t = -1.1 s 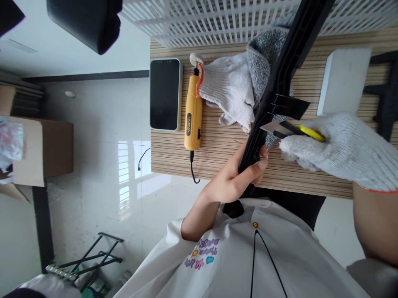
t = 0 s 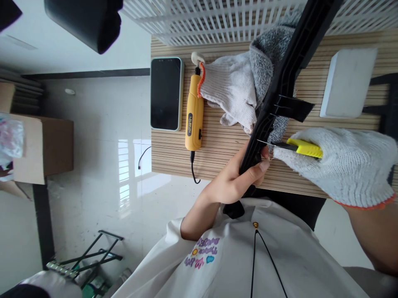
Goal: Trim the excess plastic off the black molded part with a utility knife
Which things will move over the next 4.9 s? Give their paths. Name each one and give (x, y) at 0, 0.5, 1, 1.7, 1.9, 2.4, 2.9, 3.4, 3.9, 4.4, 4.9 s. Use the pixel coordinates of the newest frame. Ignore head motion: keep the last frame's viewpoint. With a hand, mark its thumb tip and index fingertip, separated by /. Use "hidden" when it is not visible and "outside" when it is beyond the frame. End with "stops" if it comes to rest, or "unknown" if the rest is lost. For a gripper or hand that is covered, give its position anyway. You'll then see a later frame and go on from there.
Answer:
yellow utility knife: (295, 147) (296, 146) (295, 147) (293, 145) (296, 146) (298, 147) (294, 146) (291, 147) (292, 146) (295, 147) (305, 147)
right hand: (273, 156)/(300, 137) (273, 158)/(300, 137) (272, 159)/(300, 138) (273, 158)/(295, 142) (277, 156)/(298, 143) (278, 156)/(300, 143) (274, 156)/(293, 143) (271, 157)/(290, 143) (273, 157)/(291, 144) (275, 156)/(297, 143) (277, 152)/(304, 141)

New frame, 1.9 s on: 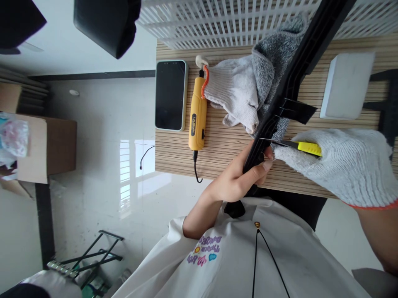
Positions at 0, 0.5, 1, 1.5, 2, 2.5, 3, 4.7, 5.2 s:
yellow utility knife: (297, 146) (299, 147) (295, 146) (292, 147) (293, 146) (296, 148) (306, 147) (295, 147) (290, 147)
right hand: (279, 156)/(299, 144) (280, 155)/(301, 144) (276, 156)/(294, 144) (272, 156)/(291, 144) (275, 157)/(292, 144) (277, 156)/(298, 144) (279, 152)/(305, 142) (271, 153)/(300, 142) (273, 146)/(296, 147)

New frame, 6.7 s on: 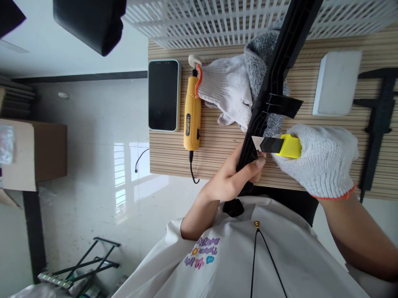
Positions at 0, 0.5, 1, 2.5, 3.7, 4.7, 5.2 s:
long black molded plastic part: (271, 85) (270, 84) (270, 85) (268, 83) (257, 82) (256, 78) (262, 80)
yellow utility knife: (280, 146) (279, 145) hidden (277, 143) (267, 142) (268, 142) (306, 135)
left hand: (266, 157)/(261, 160) (266, 157)/(261, 159) (264, 157)/(261, 159) (264, 157)/(262, 158) (261, 157)/(253, 163) (264, 158)/(254, 163) (261, 159)/(258, 157)

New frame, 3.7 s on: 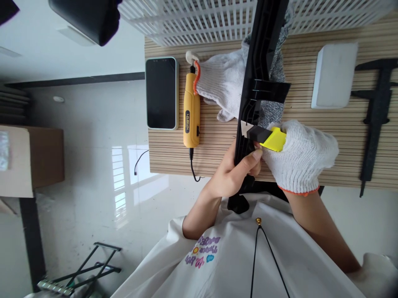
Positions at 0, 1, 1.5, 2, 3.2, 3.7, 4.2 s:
long black molded plastic part: (256, 74) (255, 70) (261, 72) (262, 72) (259, 72) (259, 73) (264, 78)
yellow utility knife: (267, 137) (268, 136) (306, 125) (286, 117) (284, 119) (292, 122) (287, 126)
left hand: (262, 150)/(254, 157) (265, 151)/(255, 157) (262, 151)/(259, 150) (261, 149)/(258, 151) (257, 145)/(255, 145) (256, 140)/(260, 123) (257, 142)/(259, 120)
right hand: (272, 125)/(276, 141) (267, 137)/(279, 143) (280, 137)/(269, 115) (267, 126)/(288, 133) (265, 132)/(289, 136) (270, 129)/(293, 138) (265, 132)/(280, 133)

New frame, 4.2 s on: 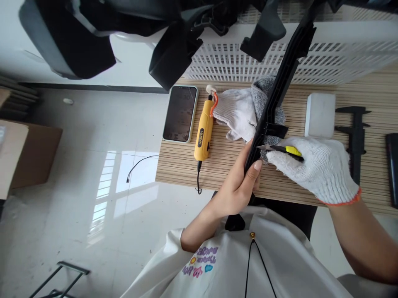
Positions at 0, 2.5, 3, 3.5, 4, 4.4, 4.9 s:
yellow utility knife: (285, 150) hidden (284, 153) (283, 154) (281, 152) (293, 151) (272, 162)

